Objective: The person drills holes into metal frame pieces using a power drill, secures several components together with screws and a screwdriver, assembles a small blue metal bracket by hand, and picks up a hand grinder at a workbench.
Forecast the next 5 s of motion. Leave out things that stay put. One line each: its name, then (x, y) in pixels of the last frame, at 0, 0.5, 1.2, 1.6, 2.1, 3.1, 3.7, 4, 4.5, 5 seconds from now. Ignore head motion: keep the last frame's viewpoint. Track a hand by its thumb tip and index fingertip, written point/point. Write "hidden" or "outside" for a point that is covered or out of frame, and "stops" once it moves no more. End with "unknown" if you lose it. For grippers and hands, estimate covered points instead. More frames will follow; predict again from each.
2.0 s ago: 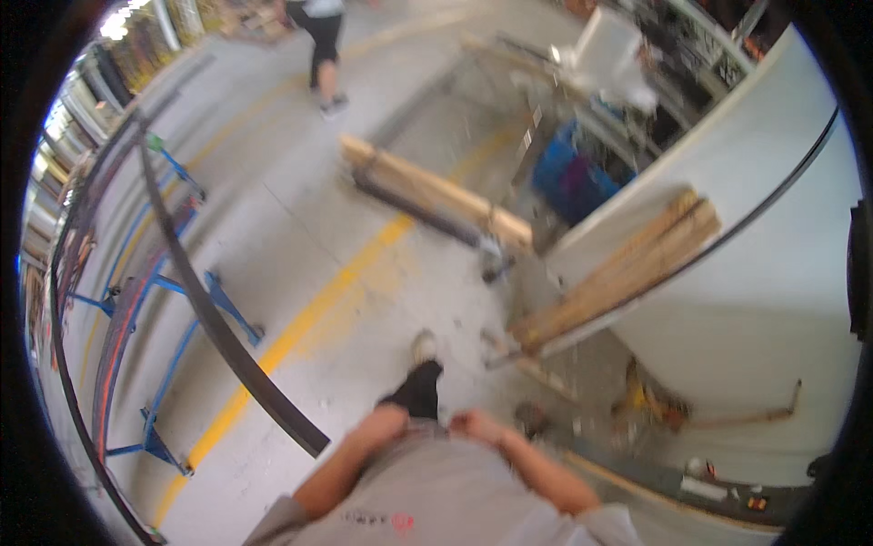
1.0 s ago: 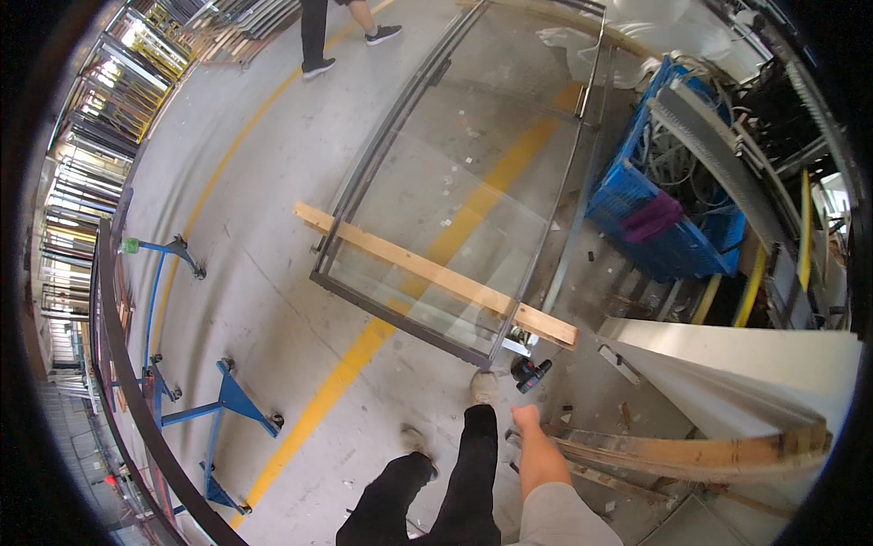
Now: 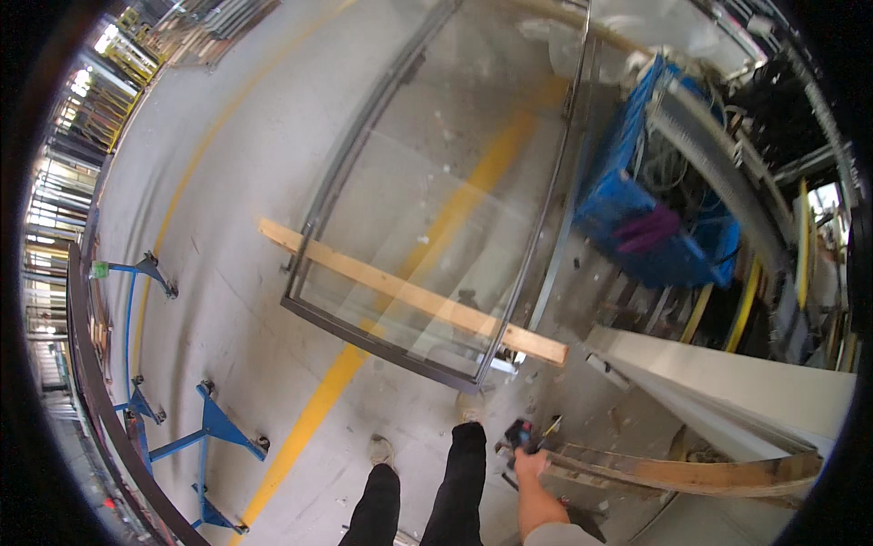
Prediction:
blue cordless drill: (524, 437) (385, 425) (73, 268) (73, 200) (93, 116) (113, 73) (81, 124) (74, 151) (62, 202) (49, 261)
left hand: outside (261, 465)/(270, 468) (62, 306)/(66, 292) (58, 233)/(67, 224) (77, 123)/(84, 112) (88, 115)/(87, 107) (68, 168)/(67, 163) (67, 188)/(66, 183) (60, 232)/(59, 229) (49, 291)/(47, 288)
right hand: (521, 448)/(538, 451) (446, 506)/(469, 486) (39, 266)/(51, 253) unknown

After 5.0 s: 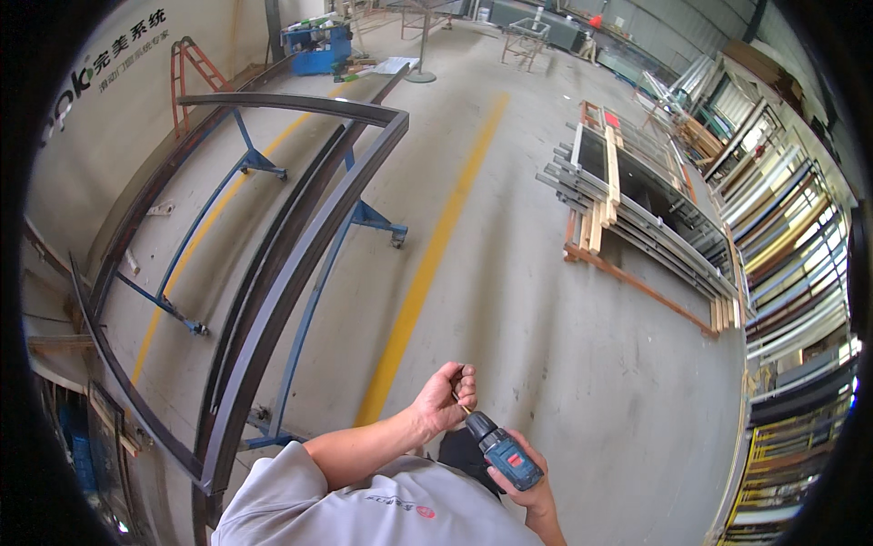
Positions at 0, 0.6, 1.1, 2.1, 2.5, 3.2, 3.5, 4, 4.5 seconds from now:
blue cordless drill: (506, 455) (531, 177) (483, 101) (427, 112) (426, 113) (425, 113) (425, 113) (425, 114) (428, 107)
dark metal bar with handwriting: (289, 101) (289, 101) (289, 101) (346, 180) (348, 183) (351, 184) (349, 185) (350, 173) (347, 166)
L-shaped dark metal frame section: (280, 293) (280, 293) (280, 293) (318, 310) (321, 309) (322, 308) (323, 309) (323, 301) (330, 273)
left hand: (459, 364)/(464, 373) (416, 199)/(426, 203) (378, 126)/(380, 133) (390, 135)/(391, 145) (390, 136)/(390, 146) (390, 136)/(391, 145) (390, 136)/(385, 144) (405, 139)/(401, 135) (411, 119)/(408, 113)
right hand: (491, 465)/(503, 430) (531, 187)/(523, 171) (485, 106)/(475, 104) (431, 112)/(428, 116) (431, 113)/(426, 118) (428, 112)/(431, 115) (428, 112)/(431, 116) (427, 112)/(430, 117) (432, 105)/(433, 111)

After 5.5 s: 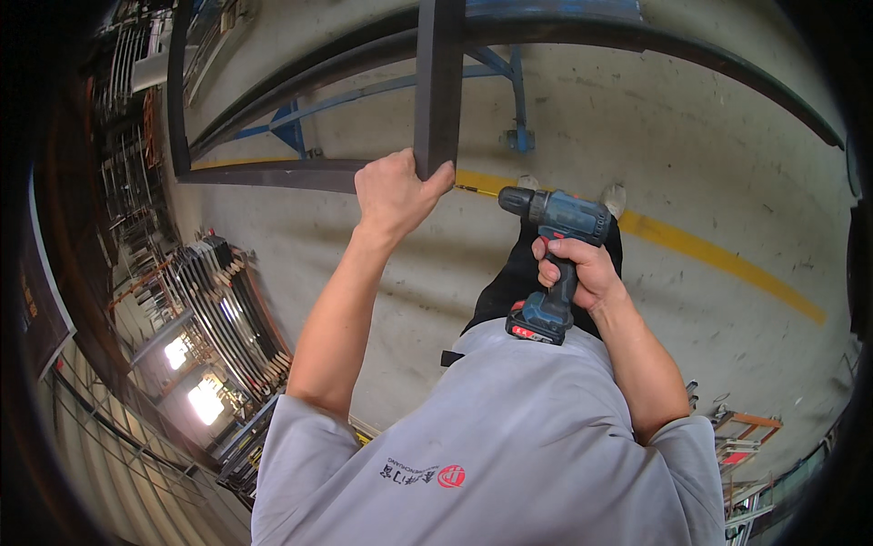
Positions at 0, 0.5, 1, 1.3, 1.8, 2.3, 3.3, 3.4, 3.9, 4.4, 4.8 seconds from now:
blue cordless drill: (562, 227) (562, 223) (565, 223) (568, 224) (608, 237) (621, 251) (621, 238) (626, 213) (597, 165) (590, 162) (590, 162)
dark metal bar with handwriting: (439, 68) (436, 66) (432, 68) (435, 63) (432, 61) (436, 20) outside outside outside outside outside
L-shaped dark metal frame section: (270, 173) (274, 174) (274, 173) (273, 172) (274, 176) (274, 174) (268, 171) (277, 175) (262, 178) (266, 201) (240, 180)
small silver screws: hidden hidden hidden hidden hidden (416, 177) (435, 170) (425, 181) (385, 205) (393, 214) (388, 199)
left hand: (441, 167)/(414, 177) (434, 163)/(416, 171) (430, 162)/(411, 174) (432, 161)/(413, 175) (428, 164)/(410, 175) (430, 163)/(433, 134) (449, 161)/(448, 154) (440, 168)/(443, 158) (408, 192)/(405, 189) (408, 203)/(416, 191) (444, 151)/(443, 127)
right hand: (555, 243)/(545, 242) (557, 237)/(549, 242) (559, 241)/(554, 248) (563, 242)/(553, 245) (606, 258)/(586, 232) (613, 287)/(597, 234) (610, 292)/(604, 198) (631, 253)/(626, 192) (597, 164)/(602, 159) (514, 170)/(516, 169) (437, 105)/(452, 84)

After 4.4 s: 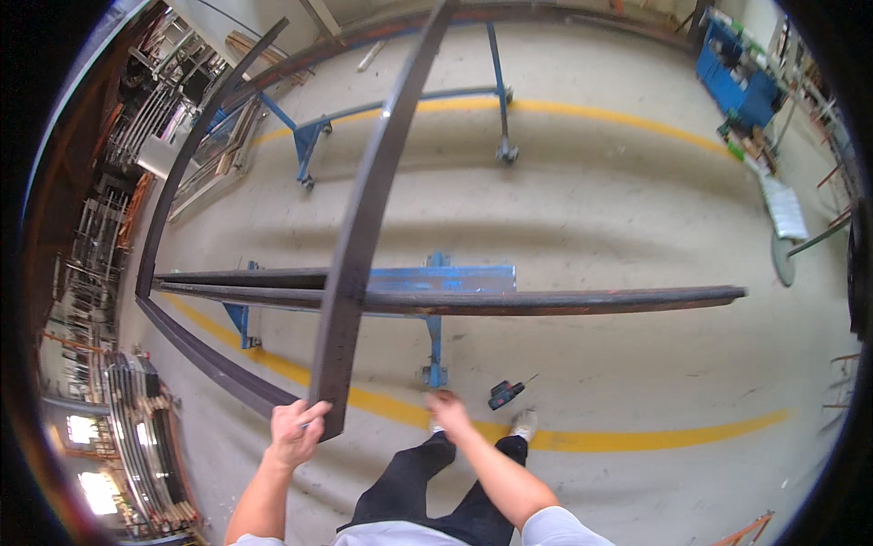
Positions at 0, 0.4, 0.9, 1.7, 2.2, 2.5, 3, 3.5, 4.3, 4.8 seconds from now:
blue cordless drill: (505, 394) (505, 394) (505, 394) (505, 394) (505, 394) (505, 394) (505, 394) (505, 394) (505, 394) (518, 382)
dark metal bar with handwriting: (377, 177) (400, 135) (351, 169) (329, 214) (378, 178) (366, 168) (344, 168) (313, 175) (320, 75) (320, 75)
L-shaped dark metal frame section: (211, 359) (185, 333) (157, 339) (192, 341) (187, 333) (186, 333) (197, 324) (193, 325) (186, 289) (186, 289)
small silver screws: (304, 425) (299, 415) (292, 400) hidden hidden hidden hidden hidden hidden hidden
left hand: (318, 419)/(326, 412) (351, 389)/(354, 369) (300, 402)/(301, 376) (290, 449)/(297, 448) (340, 418)/(352, 415) (307, 389)/(305, 376) (292, 372)/(307, 380) (310, 385)/(324, 392) (284, 437)/(282, 451) (377, 459)/(365, 476)
right hand: (428, 398)/(432, 396) (355, 348)/(374, 328) (388, 408)/(419, 383) (332, 397)/(331, 410) (336, 397)/(333, 410) (340, 396)/(336, 410) (357, 393)/(358, 402) (353, 381)/(354, 388) (444, 402)/(443, 412) (497, 383)/(507, 378)

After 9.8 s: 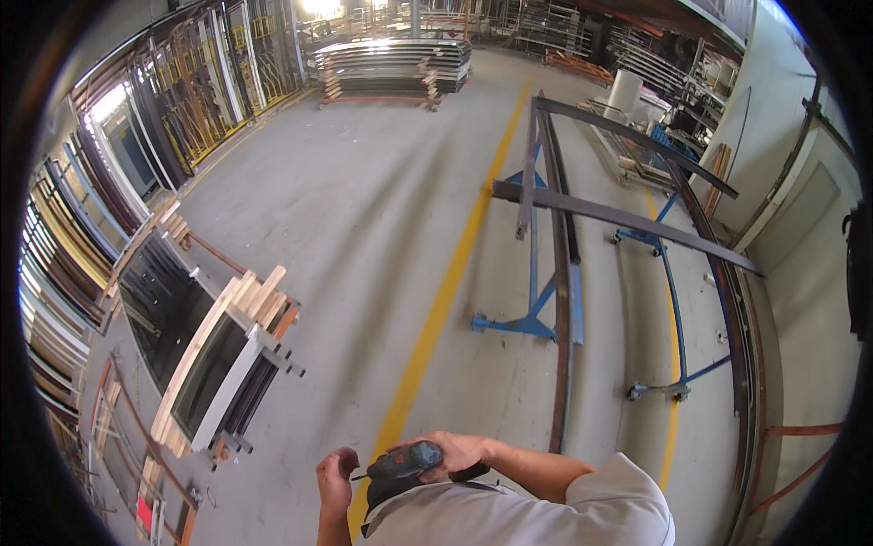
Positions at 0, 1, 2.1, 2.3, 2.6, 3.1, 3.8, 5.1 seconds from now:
blue cordless drill: (406, 463) (405, 118) hidden hidden hidden (546, 72) (555, 85) (538, 90)
left hand: (337, 457)/(352, 455) (379, 128)/(382, 128) (479, 29)/(480, 26) (492, 26)/(493, 22) (515, 27)/(517, 22) (559, 38)/(564, 35) (586, 93)/(586, 94) (537, 106)/(532, 107)
right hand: (426, 478)/(396, 452) (405, 121)/(404, 117) (479, 80)/(485, 83) (492, 70)/(498, 74) (513, 65)/(519, 68) (541, 71)/(550, 73) (558, 84)/(557, 87) (542, 89)/(540, 91)

